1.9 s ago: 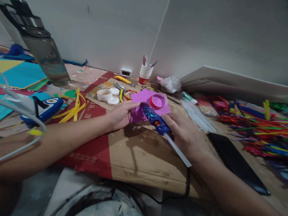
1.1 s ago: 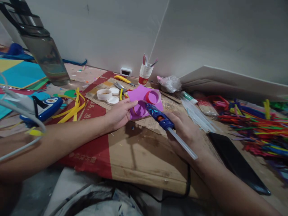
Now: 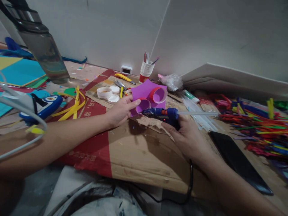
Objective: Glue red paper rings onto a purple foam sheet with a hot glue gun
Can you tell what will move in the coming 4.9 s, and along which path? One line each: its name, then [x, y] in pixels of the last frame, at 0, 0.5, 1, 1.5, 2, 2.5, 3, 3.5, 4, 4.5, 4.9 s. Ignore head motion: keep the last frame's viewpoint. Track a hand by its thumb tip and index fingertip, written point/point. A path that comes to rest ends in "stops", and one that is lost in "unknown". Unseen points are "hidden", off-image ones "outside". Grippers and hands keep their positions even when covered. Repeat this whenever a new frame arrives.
purple foam sheet with red rings: [148, 98] [151, 104] [151, 104] [151, 105] [145, 101] [143, 101] [144, 111] [143, 112] [144, 115] [146, 116] [148, 117]
blue hot glue gun: [164, 114] [166, 112] [165, 113] [165, 114] [162, 115] [166, 112] [180, 104] [171, 110] stops
left hand: [143, 100]/[145, 98] [142, 105]/[148, 104] [142, 105]/[149, 105] [142, 105]/[149, 105] [141, 102]/[144, 103] [139, 99]/[142, 100] [140, 100]/[140, 105] [138, 100]/[136, 105] [138, 105]/[136, 106] [140, 110]/[137, 110] [138, 120]/[142, 111]
right hand: [162, 121]/[161, 121] [163, 119]/[162, 116] [163, 120]/[162, 118] [163, 121]/[162, 121] [165, 122]/[163, 116] [165, 120]/[164, 118] [176, 111]/[179, 108] [170, 115]/[170, 114] [171, 115]/[171, 115] [172, 114]/[174, 115] [172, 116]/[177, 119]

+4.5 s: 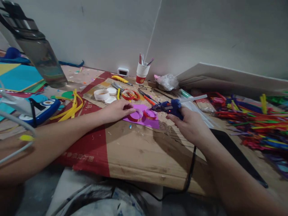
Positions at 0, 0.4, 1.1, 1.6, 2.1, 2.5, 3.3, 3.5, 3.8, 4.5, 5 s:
blue hot glue gun: [170, 108] [168, 109] [172, 106] [173, 106] [171, 108] [167, 107] [185, 99] [187, 101] [186, 102] [181, 106] [178, 105]
left hand: [137, 111]/[134, 111] [135, 121]/[139, 112] [138, 120]/[138, 109] stops
right hand: [168, 113]/[170, 114] [167, 115]/[173, 118] [171, 112]/[175, 115] [171, 112]/[174, 114] [170, 113]/[173, 114] [167, 113]/[167, 112] [178, 104]/[183, 106] [179, 103]/[185, 107] [180, 103]/[184, 108] [182, 108]/[184, 112] [179, 102]/[178, 99]

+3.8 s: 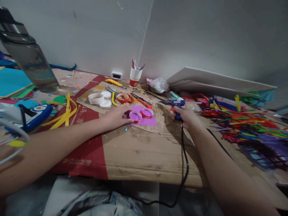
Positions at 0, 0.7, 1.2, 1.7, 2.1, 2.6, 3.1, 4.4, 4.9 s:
blue hot glue gun: [175, 104] [172, 108] [169, 107] [168, 111] stops
right hand: [171, 105]/[175, 110] [173, 109]/[175, 113] [170, 104]/[169, 101] [151, 99]/[152, 97] [149, 103]/[150, 99] [150, 102]/[151, 99] [152, 103]/[153, 99] [156, 107]/[156, 109] [154, 135]/[154, 137]

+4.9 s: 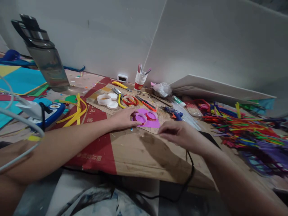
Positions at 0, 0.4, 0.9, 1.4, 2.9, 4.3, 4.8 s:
purple foam sheet with red rings: [146, 118] [146, 118] [146, 118] [140, 121] stops
orange and black utility knife: [147, 104] [147, 104] [147, 104] [147, 104] [163, 118] stops
left hand: [142, 124]/[139, 114] [143, 123]/[139, 113] [143, 122]/[139, 113] [140, 116]/[136, 110] [136, 111]/[134, 115] [148, 105]/[149, 105] [146, 104]/[148, 104]

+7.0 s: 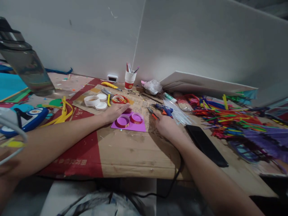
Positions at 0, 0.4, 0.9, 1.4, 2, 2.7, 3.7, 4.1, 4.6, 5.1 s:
orange and black utility knife: [154, 116] [155, 116] [152, 114] [151, 112] [154, 116] [155, 116] [152, 118] [161, 130] stops
left hand: [131, 103]/[133, 111] [131, 103]/[132, 112] [131, 105]/[132, 112] [131, 105]/[132, 112] [130, 106]/[132, 113] [131, 107]/[132, 113] stops
right hand: [157, 119]/[154, 112] [157, 119]/[154, 112] [157, 119]/[153, 114] [156, 117]/[152, 112] [158, 122]/[155, 120] [158, 119]/[155, 114] [156, 121]/[152, 115] [156, 115]/[156, 116] [149, 105]/[147, 108] [148, 104]/[147, 105]

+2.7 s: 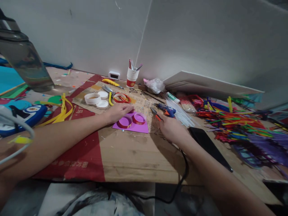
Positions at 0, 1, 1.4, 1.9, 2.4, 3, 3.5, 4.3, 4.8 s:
orange and black utility knife: [158, 116] [155, 119] [164, 131] stops
right hand: [160, 120]/[157, 114] [159, 121]/[154, 115] [159, 116]/[158, 117] [151, 104]/[149, 107] [150, 103]/[149, 105] [150, 104]/[149, 106] [150, 104]/[149, 105] [149, 101]/[148, 102] [148, 102]/[147, 102]

